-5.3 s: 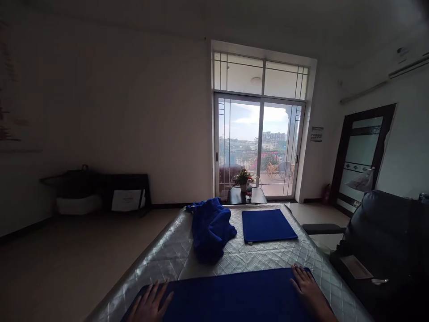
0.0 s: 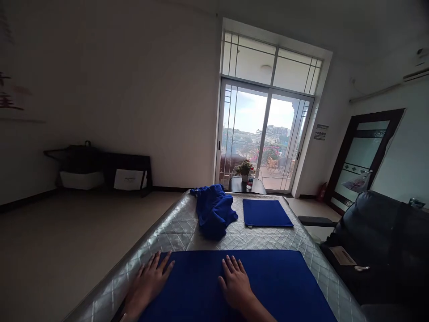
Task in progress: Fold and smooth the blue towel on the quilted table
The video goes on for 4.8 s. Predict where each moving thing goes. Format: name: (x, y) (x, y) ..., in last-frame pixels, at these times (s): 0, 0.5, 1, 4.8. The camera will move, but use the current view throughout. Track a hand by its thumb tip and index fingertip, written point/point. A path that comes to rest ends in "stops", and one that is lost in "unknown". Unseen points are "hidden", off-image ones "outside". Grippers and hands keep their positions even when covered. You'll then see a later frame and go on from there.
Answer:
left hand: (157, 275)/(173, 263) (158, 275)/(174, 262) (201, 265)/(207, 255) unknown
right hand: (221, 278)/(221, 260) (295, 264)/(293, 255) (291, 263)/(289, 253) unknown

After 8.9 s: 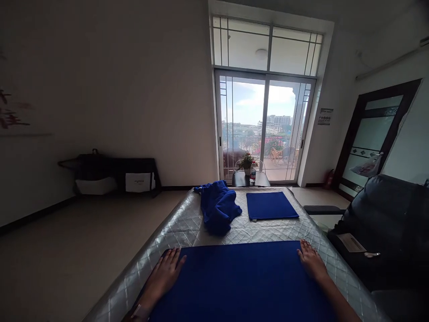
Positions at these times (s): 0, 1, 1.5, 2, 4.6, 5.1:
left hand: (171, 267)/(185, 257) (234, 263)/(235, 249) (165, 274)/(178, 260) (230, 257)/(228, 245) outside/(189, 298) (183, 310)/(185, 283)

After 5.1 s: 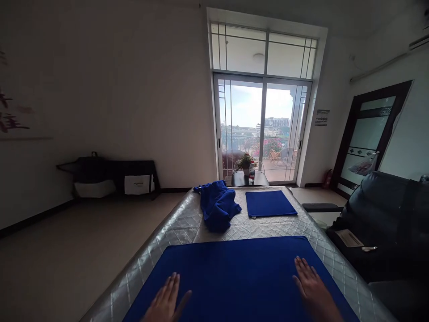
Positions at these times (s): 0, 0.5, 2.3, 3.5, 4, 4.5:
left hand: (184, 301)/(186, 275) (241, 254)/(238, 241) unknown
right hand: (294, 278)/(290, 261) (240, 253)/(239, 240) (292, 241)/(292, 232) (299, 247)/(301, 237) (297, 246)/(296, 237) (237, 256)/(238, 242)

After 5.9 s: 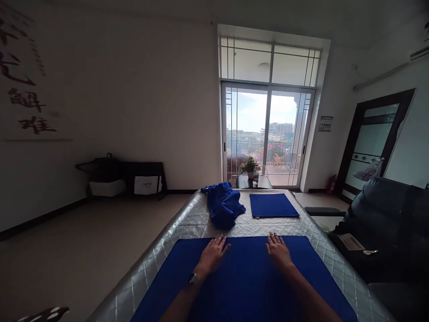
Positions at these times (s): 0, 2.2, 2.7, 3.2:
left hand: (228, 247)/(225, 237) (203, 249)/(193, 241) (227, 268)/(231, 255) (166, 294)/(179, 280)
right hand: (257, 247)/(258, 237) (296, 247)/(295, 241) (259, 266)/(260, 251) (307, 266)/(304, 253)

